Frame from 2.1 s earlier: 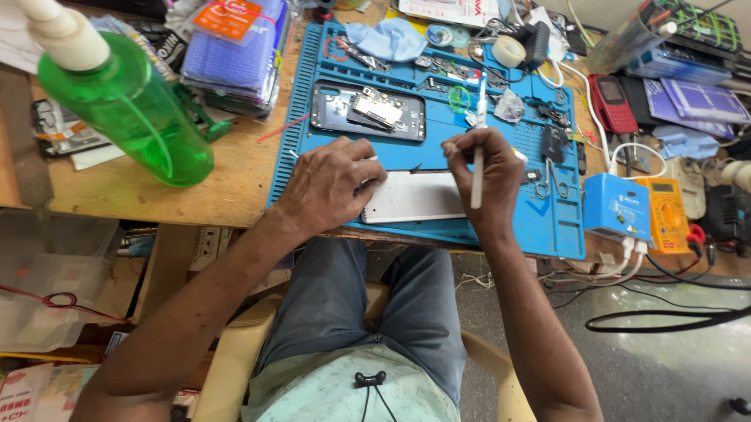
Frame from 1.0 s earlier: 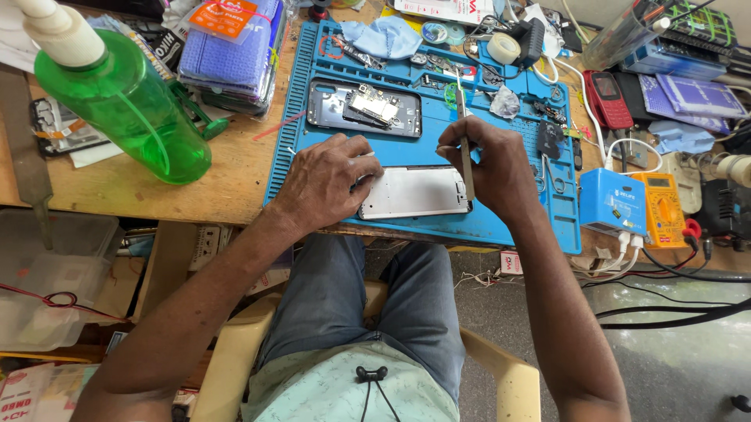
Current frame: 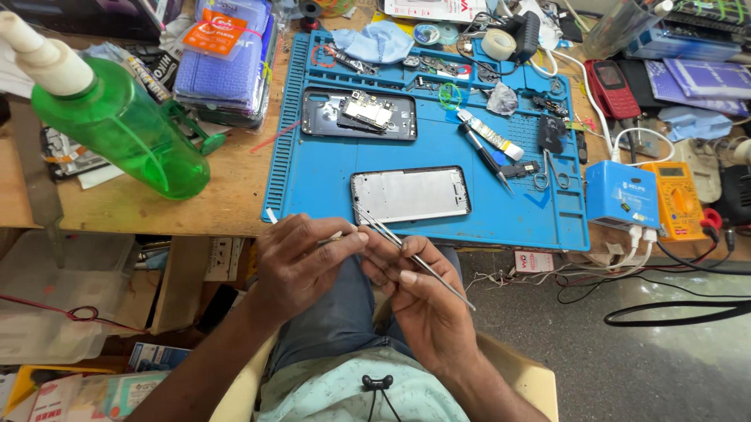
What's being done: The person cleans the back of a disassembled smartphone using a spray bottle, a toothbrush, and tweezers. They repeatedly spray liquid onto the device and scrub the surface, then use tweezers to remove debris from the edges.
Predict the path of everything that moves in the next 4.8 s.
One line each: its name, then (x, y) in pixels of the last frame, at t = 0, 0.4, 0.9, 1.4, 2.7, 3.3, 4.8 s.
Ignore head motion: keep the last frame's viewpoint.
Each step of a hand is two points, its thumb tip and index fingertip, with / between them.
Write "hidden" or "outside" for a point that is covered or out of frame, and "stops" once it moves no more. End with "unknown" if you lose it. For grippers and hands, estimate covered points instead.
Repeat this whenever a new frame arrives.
metal tweezers: (417, 259) (401, 267) (501, 278) (562, 294) (402, 227) (434, 224) (436, 223)
thin white stick: (272, 217) (299, 244) (325, 270) hidden hidden hidden hidden
left hand: (350, 242)/(362, 237) (349, 224)/(344, 226) (322, 285)/(327, 287) (454, 256)/(448, 253) (370, 236)/(341, 153) (383, 245)/(379, 191) (383, 243)/(379, 190)
right hand: (404, 275)/(404, 254) (397, 280)/(393, 252) (483, 284)/(492, 267) (543, 293)/(548, 281) (400, 218)/(400, 204) (428, 218)/(429, 203) (428, 214)/(431, 202)

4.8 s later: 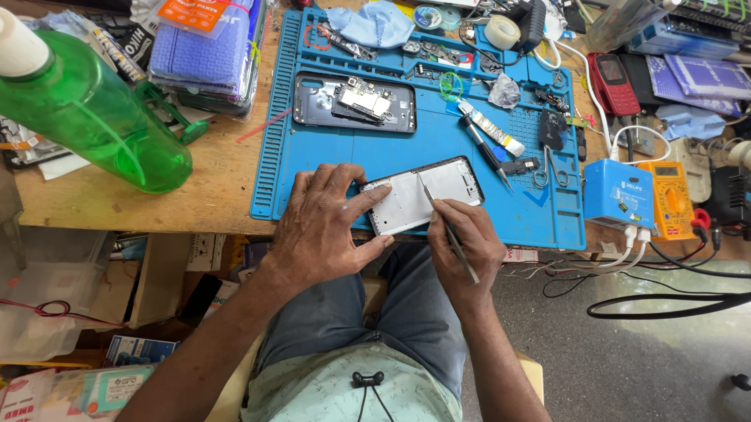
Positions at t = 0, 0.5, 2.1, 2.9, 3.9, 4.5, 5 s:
silver phone frame with black rim: (422, 196) (422, 195) (436, 211) stops
metal tweezers: (448, 229) (456, 228) (577, 175) stops
green and white toothbrush: hidden hidden hidden outside (428, 63) (173, 150) (184, 163)
left hand: (387, 243)/(384, 187) (385, 240)/(382, 186) (261, 226)/(225, 192) (134, 113)/(124, 104) (130, 99)/outside (151, 121)/outside (162, 126)/outside
right hand: (434, 214)/(438, 201) (445, 211)/(449, 198) (555, 161)/(558, 139) (749, 27)/(740, 17) outside (54, 92)/outside (66, 104)/(34, 17)

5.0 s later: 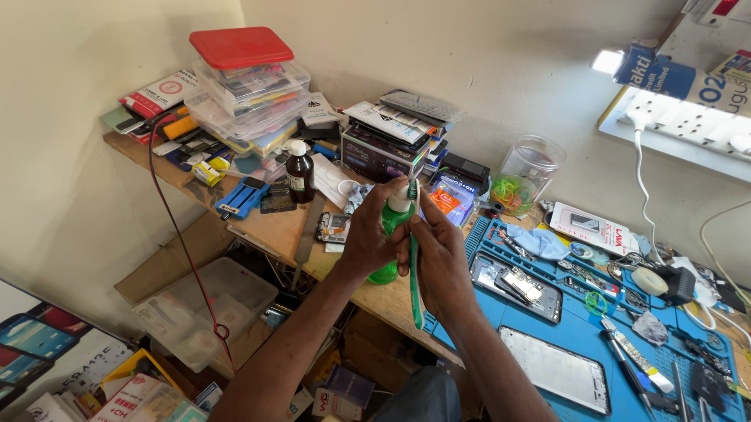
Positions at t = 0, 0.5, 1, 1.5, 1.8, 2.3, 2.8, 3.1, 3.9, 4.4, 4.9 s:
silver phone frame with black rim: (554, 369) (554, 369) (556, 359) (548, 362) (548, 363) (551, 361) (547, 362) (546, 364) (529, 350) stops
green and white toothbrush: (414, 256) (433, 284) (682, 417) outside outside outside outside outside (616, 374) (575, 351) (578, 354)
left hand: (415, 235)/(404, 180) (420, 253)/(372, 190) (533, 384)/(549, 342) (531, 384)/(561, 365) (532, 382)/(555, 367) (537, 382)/(561, 366) (534, 381)/(555, 366) (535, 381)/(557, 365) (526, 396)/(543, 370) (525, 391)/(542, 368) (524, 387)/(540, 370)
right hand: (413, 214)/(411, 184) (436, 264)/(443, 227) (664, 404)/(661, 381) (617, 408)/(616, 394) (605, 404)/(602, 384) outside/(602, 407) outside/(595, 405) outside/(597, 419) (576, 368)/(562, 350) (546, 351)/(533, 332) (544, 355)/(529, 333)

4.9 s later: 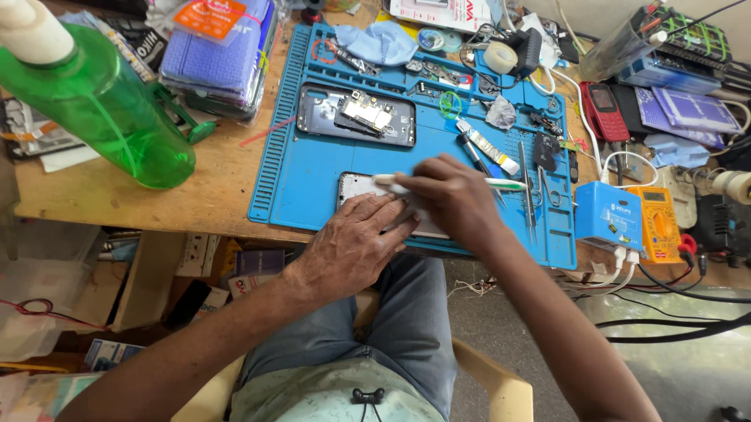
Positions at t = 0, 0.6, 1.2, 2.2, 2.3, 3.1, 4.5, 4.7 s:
green and white toothbrush: (451, 182) (424, 168) (418, 162) (436, 179) (448, 187) (453, 184) (479, 197) (522, 214)
right hand: (420, 195)/(400, 179) (401, 180)/(380, 164) (395, 182)/(371, 166) (407, 197)/(385, 176) (419, 198)/(400, 181) (421, 193)/(400, 179) (448, 200)/(425, 188) (481, 208)/(464, 199)

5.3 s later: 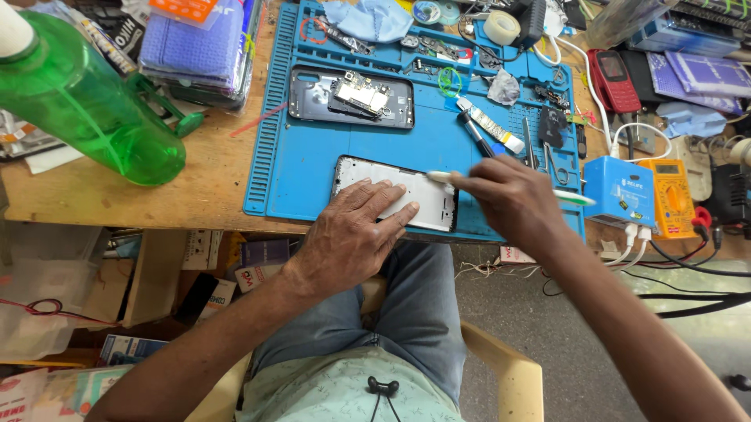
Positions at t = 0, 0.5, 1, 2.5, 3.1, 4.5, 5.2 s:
green and white toothbrush: (512, 189) (500, 184) (473, 179) (498, 190) (507, 196) (502, 177) (516, 255)
right hand: (472, 188)/(448, 179) (455, 183)/(433, 175) (450, 190)/(425, 177) (457, 189)/(431, 176) (466, 191)/(443, 179) (464, 186)/(443, 177) (483, 226)/(469, 216)

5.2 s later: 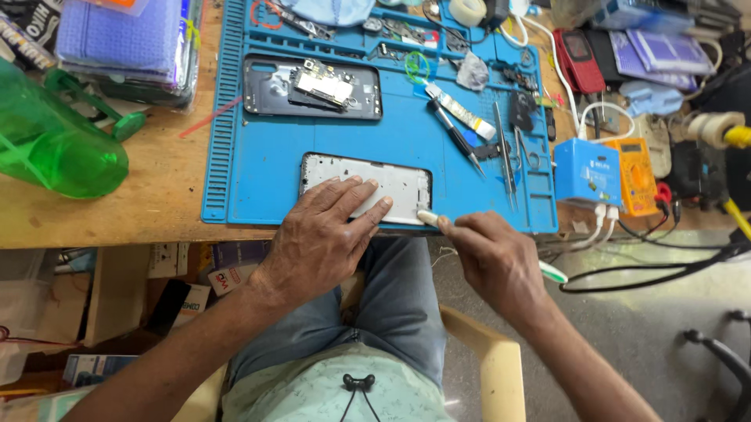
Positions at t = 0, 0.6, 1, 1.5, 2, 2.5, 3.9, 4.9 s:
green and white toothbrush: (493, 247) (490, 228) (490, 253) (490, 211) (492, 194) (484, 182) (463, 180) (464, 179)
right hand: (459, 220)/(444, 210) (454, 216)/(445, 205) (459, 225)/(443, 210) (455, 212)/(446, 201) (448, 188)/(443, 184) (441, 185)/(424, 178) (426, 182)/(400, 172) (420, 183)/(398, 171)

